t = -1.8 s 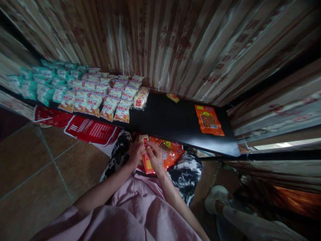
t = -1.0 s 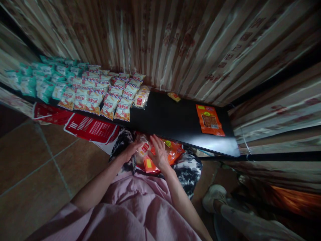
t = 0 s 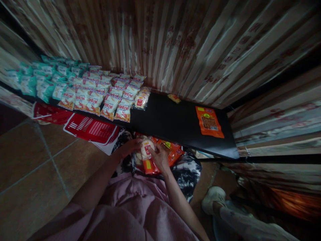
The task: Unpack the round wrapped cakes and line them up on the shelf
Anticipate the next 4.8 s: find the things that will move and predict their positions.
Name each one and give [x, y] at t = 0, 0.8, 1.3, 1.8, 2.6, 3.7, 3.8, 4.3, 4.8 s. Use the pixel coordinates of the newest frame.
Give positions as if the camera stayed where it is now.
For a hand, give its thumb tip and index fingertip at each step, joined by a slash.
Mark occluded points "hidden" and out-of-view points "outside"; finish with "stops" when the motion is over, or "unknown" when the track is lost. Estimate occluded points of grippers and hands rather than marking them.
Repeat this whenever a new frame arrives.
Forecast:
round wrapped cake with red label: [147, 149] [147, 145] [147, 137] [145, 125] [144, 111] [140, 106] stops
left hand: [144, 146]/[146, 144] [145, 141]/[148, 140] [145, 133]/[144, 130] [142, 123]/[141, 119] [141, 117]/[142, 110] stops
right hand: [150, 147]/[150, 145] [153, 144]/[151, 144] [152, 139]/[151, 138] [149, 126]/[150, 128] [147, 113]/[147, 115] [144, 109]/[145, 107] [144, 109]/[145, 107] stops

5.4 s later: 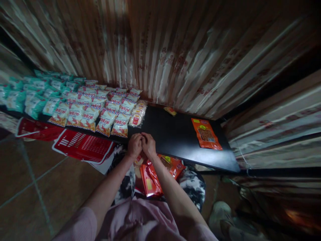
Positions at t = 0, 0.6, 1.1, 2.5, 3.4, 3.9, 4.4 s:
left hand: [139, 139]/[143, 137] [144, 158]/[145, 149] [145, 166]/[148, 158] [143, 161]/[145, 159] [144, 171]/[146, 170] [143, 172]/[146, 167] [146, 172]/[146, 164]
right hand: [144, 138]/[140, 134] [144, 155]/[140, 147] [146, 163]/[142, 158] [146, 160]/[143, 155] [148, 165]/[146, 164] [152, 165]/[150, 165] [150, 166]/[150, 163]

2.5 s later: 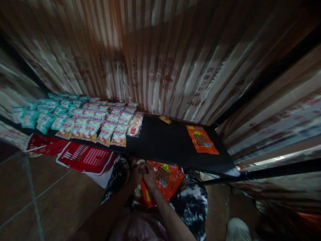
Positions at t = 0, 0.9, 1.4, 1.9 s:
left hand: [142, 170]/[144, 168] [142, 180]/[145, 179] [142, 181]/[145, 176] [145, 182]/[145, 173]
right hand: [144, 168]/[142, 164] [146, 173]/[145, 172] [150, 174]/[148, 174] [148, 174]/[148, 171]

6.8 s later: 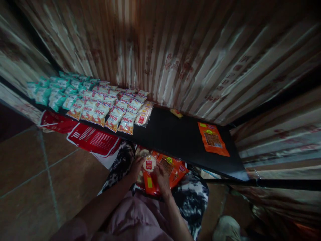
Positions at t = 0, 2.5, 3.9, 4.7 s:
round wrapped cake with red label: [149, 164] [143, 122] stops
left hand: [146, 158]/[146, 162] [145, 130]/[146, 123] [142, 130]/[146, 124] [132, 128]/[128, 119]
right hand: [156, 166]/[154, 163] [148, 127]/[149, 123] [146, 125]/[148, 120] [140, 127]/[142, 120]

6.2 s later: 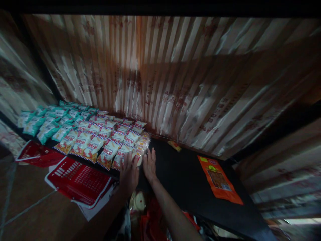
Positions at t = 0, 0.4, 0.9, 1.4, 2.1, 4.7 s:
left hand: [135, 168]/[137, 158] [144, 171]/[145, 160] [143, 170]/[144, 161] [143, 170]/[142, 160] [143, 170]/[143, 161] [141, 211]/[140, 205]
right hand: [146, 155]/[148, 150] [149, 144]/[150, 141] [148, 141]/[149, 139] [144, 145]/[146, 142] [154, 158]/[152, 153] [140, 206]/[137, 199]

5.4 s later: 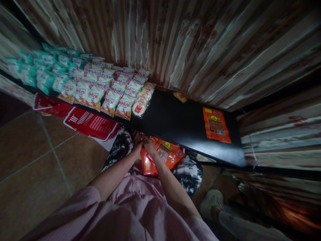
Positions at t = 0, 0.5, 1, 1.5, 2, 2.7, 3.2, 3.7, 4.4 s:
round wrapped cake with red label: [142, 143] [144, 140] [149, 147] [151, 150] [151, 152] [152, 152] [153, 150] [148, 151] [145, 150]
right hand: [144, 140]/[142, 135] [147, 145]/[144, 140] [151, 150]/[150, 148] [154, 153]/[155, 152] [156, 154]/[156, 154] [156, 155]/[158, 152] [157, 155]/[159, 151] [149, 158]/[149, 152] [145, 161]/[143, 154]

